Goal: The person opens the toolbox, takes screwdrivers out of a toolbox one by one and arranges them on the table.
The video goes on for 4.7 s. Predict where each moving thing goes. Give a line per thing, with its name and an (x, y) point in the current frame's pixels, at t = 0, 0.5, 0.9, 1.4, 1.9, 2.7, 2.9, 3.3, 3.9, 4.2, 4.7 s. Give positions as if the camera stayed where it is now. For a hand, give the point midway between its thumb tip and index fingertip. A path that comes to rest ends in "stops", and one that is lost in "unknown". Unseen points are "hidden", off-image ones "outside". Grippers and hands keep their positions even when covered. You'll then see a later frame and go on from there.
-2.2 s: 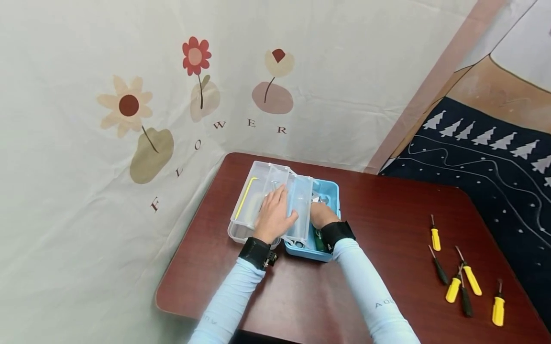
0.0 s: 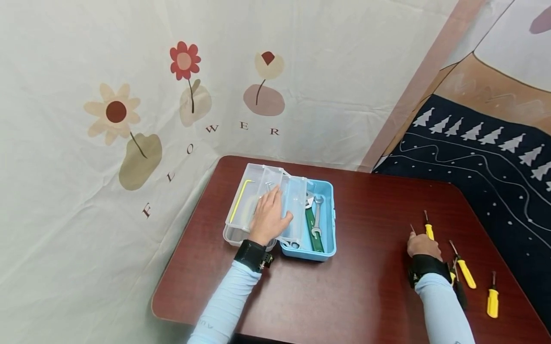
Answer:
yellow-handled screwdriver: (415, 235) (413, 238) (408, 237) hidden hidden (412, 249) stops
right hand: (422, 240) (417, 250) (414, 251) (410, 233) (381, 213) (314, 207) (303, 211) (299, 214) (296, 219) (296, 218) (298, 223)

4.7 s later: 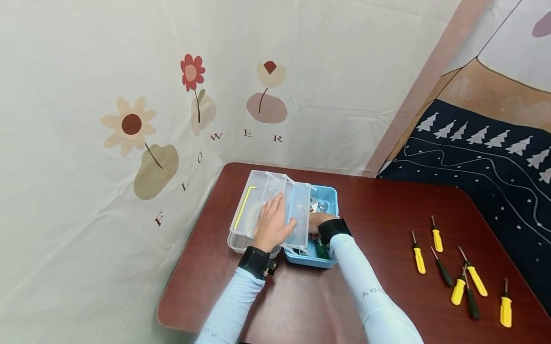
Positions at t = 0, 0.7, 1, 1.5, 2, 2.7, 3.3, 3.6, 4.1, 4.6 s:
black-handled screwdriver: hidden hidden hidden hidden hidden hidden hidden (348, 190) (388, 211) (399, 226)
right hand: (303, 229) (300, 234) (299, 228) (299, 223) (300, 226) (310, 222) (330, 203) (352, 198) (391, 219) (405, 235)

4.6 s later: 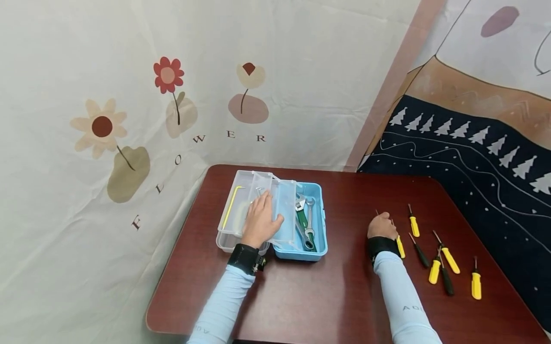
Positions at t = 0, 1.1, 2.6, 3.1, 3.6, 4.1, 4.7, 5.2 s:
blue toolbox with clear lid: (274, 216) (274, 215) (274, 217) (275, 216) (275, 216) (284, 213) (292, 213) (299, 213)
black-handled screwdriver: (378, 215) (379, 219) (381, 230) stops
left hand: (276, 205) (277, 204) (221, 219) (226, 221) (227, 212) (249, 197) (307, 204) (329, 222)
right hand: (384, 224) (385, 226) (326, 211) (325, 213) (325, 213) (325, 214) (329, 214) (332, 214)

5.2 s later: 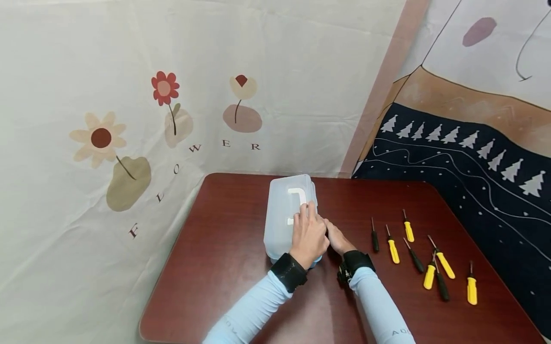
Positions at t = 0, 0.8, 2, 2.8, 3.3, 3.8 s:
left hand: (320, 227) (323, 232) (275, 213) stops

